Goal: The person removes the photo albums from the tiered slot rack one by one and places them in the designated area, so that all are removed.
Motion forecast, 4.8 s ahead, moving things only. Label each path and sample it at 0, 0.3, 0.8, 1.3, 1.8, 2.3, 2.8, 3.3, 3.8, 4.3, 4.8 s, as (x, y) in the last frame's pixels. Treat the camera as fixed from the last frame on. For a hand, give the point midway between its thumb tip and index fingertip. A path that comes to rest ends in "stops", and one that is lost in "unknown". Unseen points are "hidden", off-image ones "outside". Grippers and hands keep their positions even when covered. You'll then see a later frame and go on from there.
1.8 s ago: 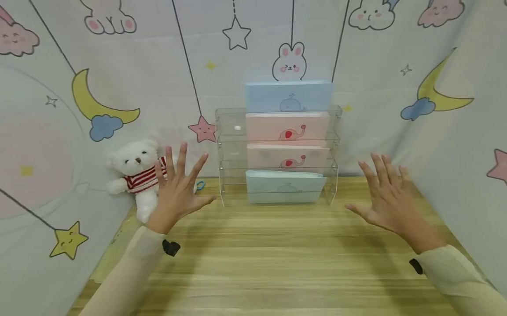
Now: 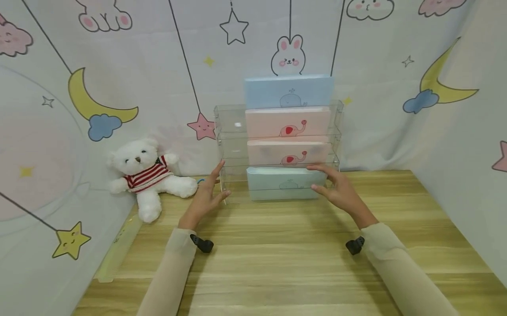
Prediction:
blue whale photo album: (285, 184) (285, 184) (286, 184) (286, 184) (291, 180) (296, 172) (306, 173) (324, 182) (330, 193) (308, 205) (286, 216)
right hand: (304, 176) (303, 176) (302, 174) (302, 171) (309, 167) (315, 158) (326, 156) (345, 165) (350, 178) (332, 183) (307, 188)

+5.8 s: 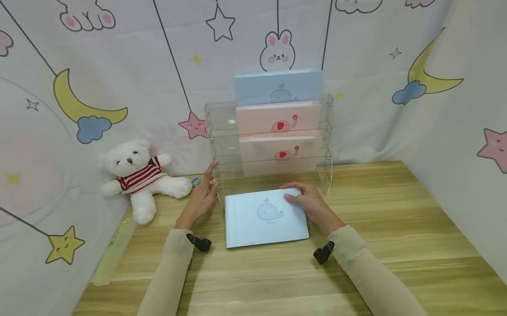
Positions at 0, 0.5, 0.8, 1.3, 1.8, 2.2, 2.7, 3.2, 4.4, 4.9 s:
right hand: (278, 192) (278, 197) (281, 195) (295, 185) (312, 159) (314, 146) (312, 141) (304, 139) (296, 140) (299, 135)

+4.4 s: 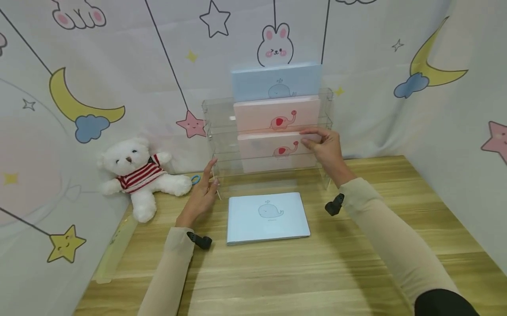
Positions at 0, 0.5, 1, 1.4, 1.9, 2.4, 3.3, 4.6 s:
pink elephant photo album: (280, 151) (281, 149) (286, 141) (294, 136) (300, 138) (315, 152) (341, 175) (349, 205)
right hand: (295, 137) (299, 131) (304, 122) (314, 118) (322, 119) (338, 132) (363, 149) (357, 174)

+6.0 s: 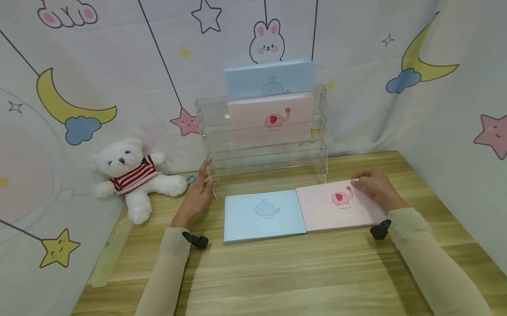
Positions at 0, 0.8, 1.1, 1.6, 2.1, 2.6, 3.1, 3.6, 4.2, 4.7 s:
right hand: (348, 181) (342, 153) (336, 141) (321, 125) (319, 113) (307, 108) (305, 104) (296, 100) (290, 105) (290, 104)

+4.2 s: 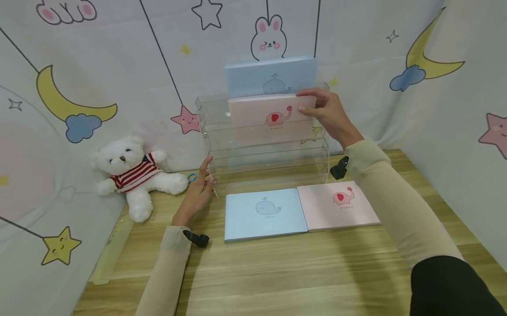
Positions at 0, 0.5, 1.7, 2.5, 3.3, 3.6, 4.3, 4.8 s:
pink elephant photo album: (273, 118) (273, 119) (273, 114) (275, 97) (276, 129) (282, 142) (281, 170) (279, 194)
right hand: (291, 102) (292, 102) (294, 95) (301, 75) (307, 100) (310, 112) (310, 143) (306, 166)

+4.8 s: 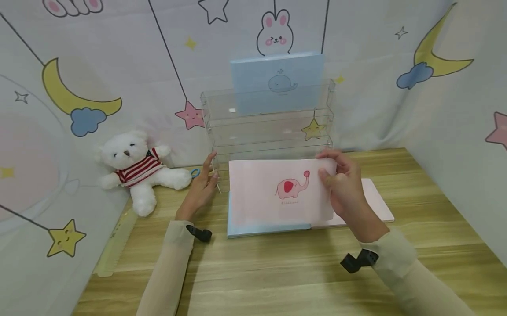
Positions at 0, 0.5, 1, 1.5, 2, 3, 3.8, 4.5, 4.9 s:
pink elephant photo album: (283, 191) (284, 212) (282, 234) (280, 248) (278, 261) (276, 264) stops
right hand: (311, 163) (312, 180) (305, 200) (302, 213) (298, 225) (293, 229) (297, 226) (309, 224) (308, 210)

